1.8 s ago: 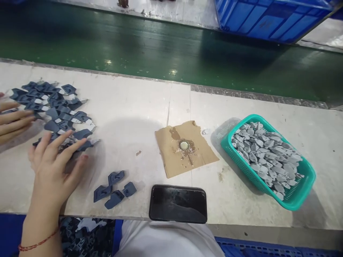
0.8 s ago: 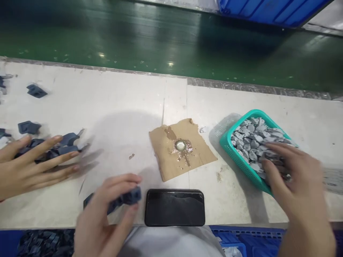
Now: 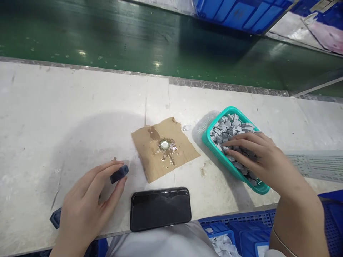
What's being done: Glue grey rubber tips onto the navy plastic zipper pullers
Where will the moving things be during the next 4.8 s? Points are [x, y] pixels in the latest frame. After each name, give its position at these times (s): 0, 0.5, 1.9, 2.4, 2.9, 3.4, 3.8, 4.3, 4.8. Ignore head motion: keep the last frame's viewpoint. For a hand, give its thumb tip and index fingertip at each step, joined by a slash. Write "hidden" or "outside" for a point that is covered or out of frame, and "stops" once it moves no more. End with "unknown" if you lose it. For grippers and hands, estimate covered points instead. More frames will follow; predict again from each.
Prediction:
navy plastic zipper puller: [120, 173] [139, 186] [154, 167] [156, 167] [156, 168] [156, 168] [156, 168] [155, 170] [157, 173]
grey rubber tip: hidden hidden [162, 145] [161, 154] [152, 165] [152, 165] [149, 164] [147, 168] [155, 171]
left hand: [120, 177]/[122, 168] [134, 188]/[140, 180] [155, 170]/[157, 167] [157, 171]/[159, 165] [158, 171]/[158, 166] [159, 170]/[158, 166] [158, 170]/[158, 167] [158, 172]/[159, 167] [162, 174]/[162, 171]
right hand: [229, 150]/[222, 148] [226, 151]/[224, 151] [171, 144]/[166, 147] [172, 146]/[170, 149] [165, 157]/[162, 158] [165, 158]/[162, 159] [166, 158]/[162, 158] [162, 161]/[160, 164] [162, 161]/[164, 170]

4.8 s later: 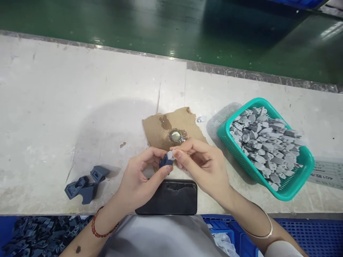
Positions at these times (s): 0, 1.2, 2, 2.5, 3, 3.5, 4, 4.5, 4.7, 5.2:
navy plastic zipper puller: [99, 173] [99, 173] [99, 173] [101, 173] [110, 168] [151, 162] [153, 166] [157, 159] stops
grey rubber tip: [170, 155] hidden hidden hidden [19, 150] stops
grey rubber tip: hidden hidden hidden [244, 135] [199, 141] [177, 135] [174, 134] [174, 149] [167, 153] [166, 154]
right hand: [173, 150]/[174, 159] [236, 129]/[229, 121] [236, 139]/[224, 136] [246, 135]/[240, 135] [199, 137]/[200, 144] [178, 132]/[181, 140] [176, 134]/[179, 141] [175, 138]/[175, 146] [167, 144]/[169, 154] [164, 148]/[166, 157]

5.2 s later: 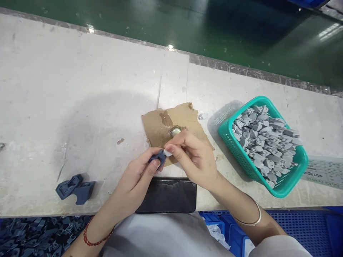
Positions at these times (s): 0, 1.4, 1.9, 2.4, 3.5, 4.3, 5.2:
navy plastic zipper puller: [157, 159] hidden hidden outside hidden hidden hidden
navy plastic zipper puller: [69, 186] [69, 186] [69, 186] hidden [77, 181] [144, 162] [163, 154]
grey rubber tip: [167, 152] hidden [3, 137] [3, 137] hidden hidden hidden
grey rubber tip: hidden hidden [264, 139] [218, 129] [184, 132] [183, 132] [174, 147]
right hand: [167, 145]/[168, 155] [254, 139]/[240, 137] [266, 138]/[268, 139] [219, 121]/[220, 131] [185, 128]/[186, 134] [184, 127]/[188, 138] [174, 137]/[182, 152]

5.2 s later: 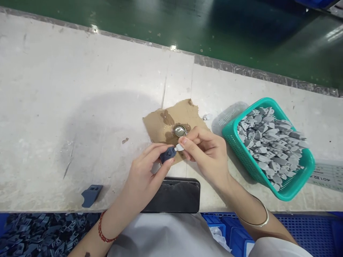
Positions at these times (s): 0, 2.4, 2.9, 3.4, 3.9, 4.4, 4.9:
navy plastic zipper puller: [168, 154] hidden [8, 159] stops
navy plastic zipper puller: [92, 195] [92, 195] [96, 186] [100, 179] [148, 156] [159, 158] [162, 156]
grey rubber tip: [180, 147] hidden [20, 143] stops
grey rubber tip: hidden hidden [265, 141] [185, 129] [178, 129] [195, 127] [194, 135]
right hand: [180, 137]/[187, 152] [247, 141]/[245, 143] [269, 136]/[262, 139] [187, 126]/[186, 134] [181, 128]/[180, 136] [197, 117]/[196, 127] [196, 125]/[193, 134]

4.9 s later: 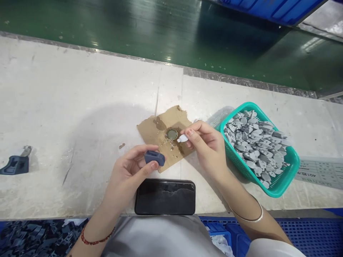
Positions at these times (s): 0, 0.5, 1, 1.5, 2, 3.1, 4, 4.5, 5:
navy plastic zipper puller: [155, 158] [156, 162] [156, 162] [158, 162] [153, 168] [42, 166] outside stops
grey rubber tip: [183, 138] [170, 157] [169, 155] [165, 156] [166, 161] [48, 156] hidden hidden hidden
left hand: [160, 160]/[157, 150] [160, 163]/[154, 158] [155, 167]/[156, 165] [155, 171]/[161, 173] [156, 169]/[158, 161] [69, 154]/[56, 153] [31, 217]/[14, 222] unknown
right hand: [183, 129]/[182, 137] [172, 148]/[171, 158] [167, 143]/[174, 158] [164, 145]/[171, 162] [167, 155]/[172, 167] [171, 153]/[165, 160] [168, 165]/[166, 162] stops

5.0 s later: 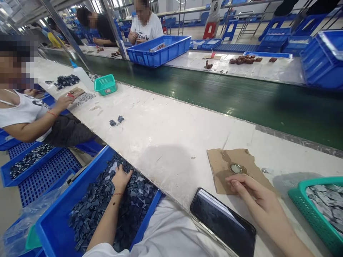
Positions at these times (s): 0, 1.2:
handful of navy zipper pullers: [122, 170] [163, 152]
left hand: [130, 169]/[125, 167] [114, 175]/[110, 169]
right hand: [234, 181]/[227, 184] [117, 233]/[123, 208]

